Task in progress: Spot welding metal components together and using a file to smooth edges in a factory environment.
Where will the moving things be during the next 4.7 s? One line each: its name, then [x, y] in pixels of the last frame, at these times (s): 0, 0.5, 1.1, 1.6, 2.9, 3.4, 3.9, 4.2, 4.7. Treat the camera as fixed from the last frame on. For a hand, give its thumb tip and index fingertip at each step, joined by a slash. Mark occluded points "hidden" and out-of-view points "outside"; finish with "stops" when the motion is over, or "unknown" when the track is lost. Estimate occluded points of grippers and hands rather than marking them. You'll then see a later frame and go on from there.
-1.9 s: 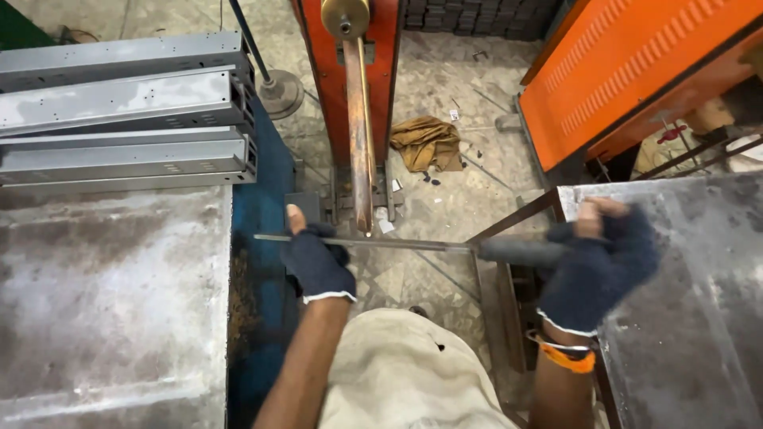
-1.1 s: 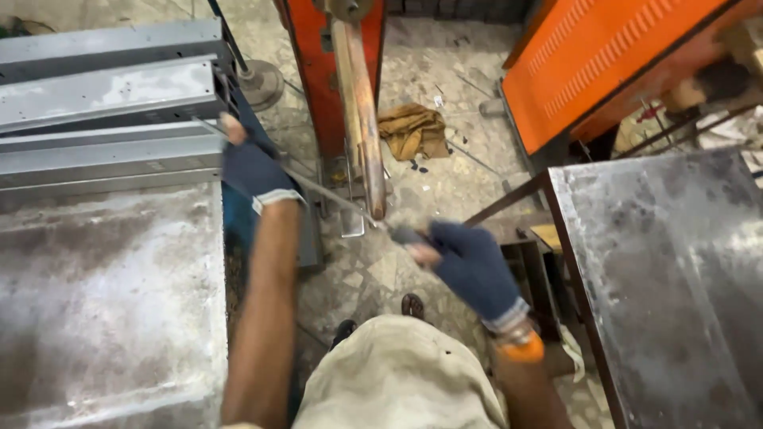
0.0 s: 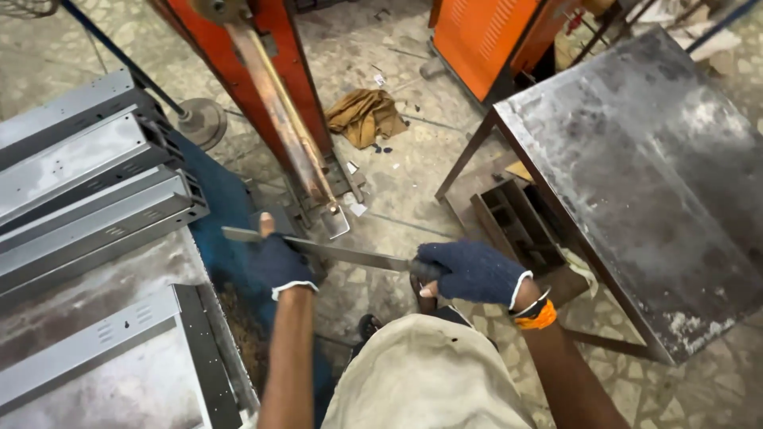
long flat file with dark handle: [346, 255] [473, 257] [546, 158] [535, 147] [561, 159] stops
grey rectangular sheet-metal frame: [119, 381] [119, 381] [119, 381] [119, 381] [119, 381] [119, 381] [119, 381] outside [58, 423]
small flat metal strip: hidden hidden [449, 216] [460, 201] [441, 188] hidden hidden hidden hidden
left hand: [261, 217]/[264, 223] [433, 225]/[439, 226] [440, 196]/[446, 191] [453, 181]/[456, 174] [470, 181]/[456, 175] [363, 225]/[367, 219] [230, 296]/[230, 291] [160, 327]/[160, 325] [199, 331]/[197, 335]
right hand: [421, 291]/[417, 253] [516, 307]/[531, 285] [578, 178]/[582, 180] [570, 169]/[575, 167] [513, 161]/[522, 155] [369, 220]/[369, 228] [250, 275]/[248, 281] [263, 275]/[254, 273] [312, 285]/[307, 278]

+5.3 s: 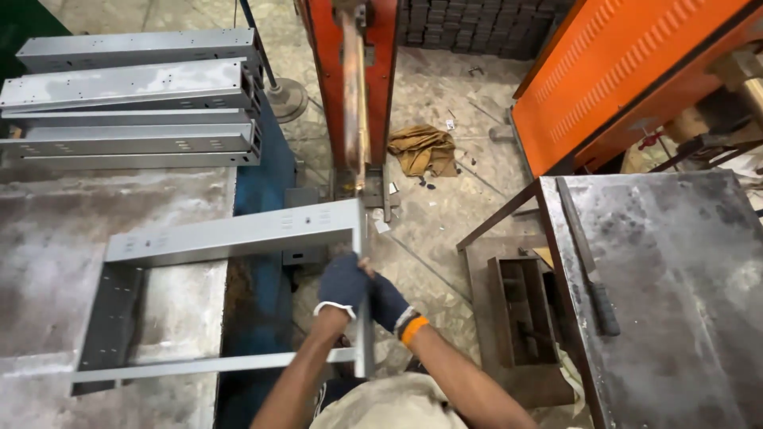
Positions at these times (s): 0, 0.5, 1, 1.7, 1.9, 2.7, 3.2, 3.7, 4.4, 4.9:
grey rectangular sheet-metal frame: [227, 298] [362, 300] [475, 291] [423, 267] [422, 257] [405, 250] stops
left hand: [368, 265]/[358, 269] [467, 266]/[452, 263] [468, 284]/[467, 270] [399, 265]/[403, 265] [404, 260]/[407, 274] [313, 216]/[318, 201] [335, 188]/[344, 170] [338, 182]/[346, 165] [361, 199]/[347, 171] [360, 192]/[349, 164]
right hand: [363, 264]/[346, 272] [474, 279]/[457, 271] [499, 284]/[479, 254] [427, 253]/[413, 230] [423, 241]/[418, 213] [379, 247]/[416, 189] [381, 245]/[412, 179] [379, 244]/[412, 180] [365, 242]/[402, 183] [365, 238]/[406, 183]

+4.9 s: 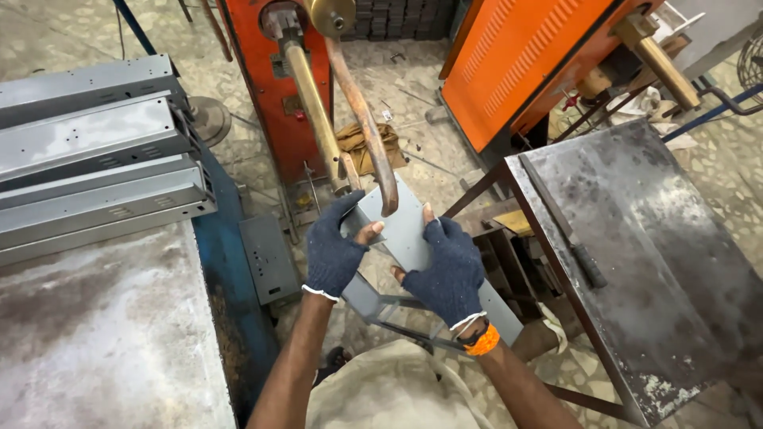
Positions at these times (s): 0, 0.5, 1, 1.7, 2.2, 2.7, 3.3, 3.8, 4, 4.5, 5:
grey rectangular sheet-metal frame: [420, 265] [415, 268] [419, 270] [435, 269] [448, 261] [456, 260] stops
left hand: [383, 225]/[361, 196] [382, 223]/[344, 182] [381, 224]/[350, 185] [367, 219]/[366, 192] [365, 214]/[364, 198] [365, 213]/[364, 197] [364, 209]/[362, 195] [398, 247]/[368, 195] [398, 238]/[364, 201] [403, 231]/[367, 203] [405, 234]/[367, 206]
right hand: [397, 273]/[432, 207] [401, 270]/[429, 205] [406, 273]/[425, 206] [418, 277]/[429, 207] [425, 270]/[432, 203] stops

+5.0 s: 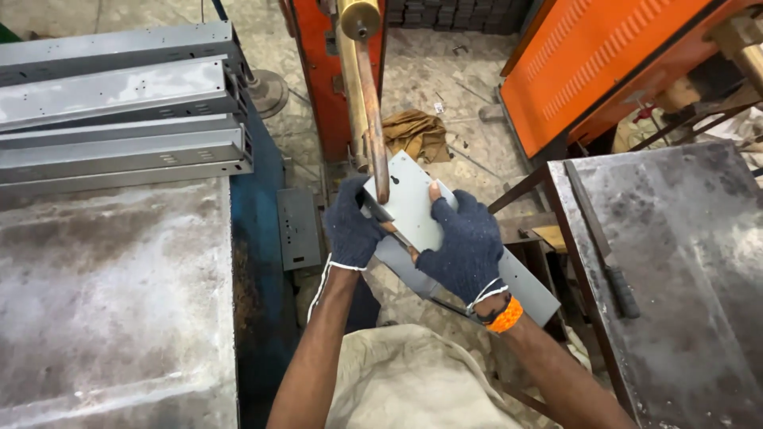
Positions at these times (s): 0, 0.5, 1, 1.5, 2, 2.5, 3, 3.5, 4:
grey rectangular sheet-metal frame: [444, 244] [442, 243] [442, 241] [444, 240] [444, 242] [444, 242] [435, 232] [439, 232] [459, 224]
small flat metal strip: [446, 194] [442, 193] [441, 190] [442, 192] [440, 190] [440, 191] [432, 179] [436, 181] hidden
left hand: [402, 215]/[369, 182] [397, 215]/[365, 188] [403, 215]/[365, 184] [406, 216]/[360, 185] [405, 218]/[362, 188] [405, 219]/[364, 189] [389, 201]/[354, 178] [388, 210]/[356, 175] [409, 216]/[365, 182]
right hand: [413, 250]/[434, 183] [416, 249]/[429, 181] [415, 249]/[428, 180] [416, 247]/[427, 183] [416, 246]/[427, 181] [418, 248]/[424, 181] [404, 234]/[418, 168] [404, 232]/[417, 167] [433, 236]/[433, 169]

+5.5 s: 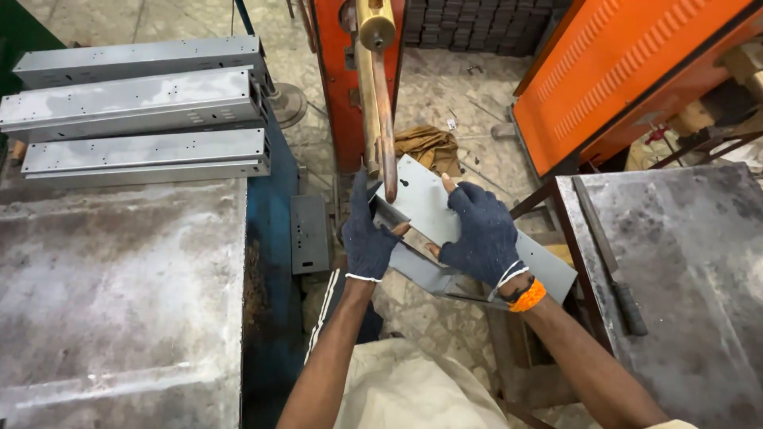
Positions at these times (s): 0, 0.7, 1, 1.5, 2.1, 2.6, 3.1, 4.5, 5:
grey rectangular sheet-metal frame: [459, 238] [469, 229] [480, 223] [477, 230] [477, 224] [474, 226] [464, 241] [473, 355] [472, 323]
left hand: [414, 224]/[361, 174] [421, 221]/[372, 183] [428, 217]/[377, 187] [424, 224]/[386, 191] [423, 223]/[383, 190] [422, 227]/[384, 194] [421, 227]/[369, 180] [377, 298]/[384, 267] [360, 249]/[369, 252]
right hand: [431, 247]/[444, 172] [443, 240]/[448, 164] [456, 234]/[447, 160] [449, 244]/[449, 174] [448, 238]/[449, 171] [446, 237]/[447, 171] [440, 251]/[450, 180] [424, 348]/[458, 278] [516, 375]/[624, 285]

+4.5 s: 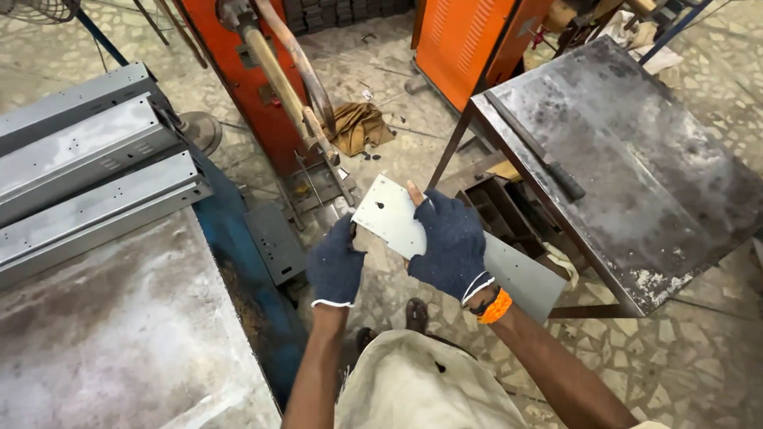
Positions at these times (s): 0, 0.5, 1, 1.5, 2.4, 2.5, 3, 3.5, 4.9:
grey rectangular sheet-metal frame: [453, 248] [442, 223] [419, 213] [391, 216] [387, 248] [387, 248] [388, 281] [375, 307] [337, 210]
small flat metal strip: hidden [323, 198] [351, 166] [441, 178] [435, 175] [410, 184] [324, 214] [337, 217] [289, 135]
left hand: [358, 245]/[352, 215] [325, 210]/[335, 212] [350, 181]/[354, 185] [445, 195]/[446, 169] [422, 202]/[417, 176] [386, 201]/[373, 180] [326, 226]/[327, 237] [345, 231]/[349, 248] [290, 147]/[304, 166]
right hand: [411, 257]/[412, 180] [487, 236]/[535, 125] [535, 186]/[592, 97] [453, 228]/[458, 215] [427, 240]/[438, 233] [430, 238]/[438, 234] [436, 250]/[436, 236] [429, 231]/[410, 215] [357, 170]/[355, 117]

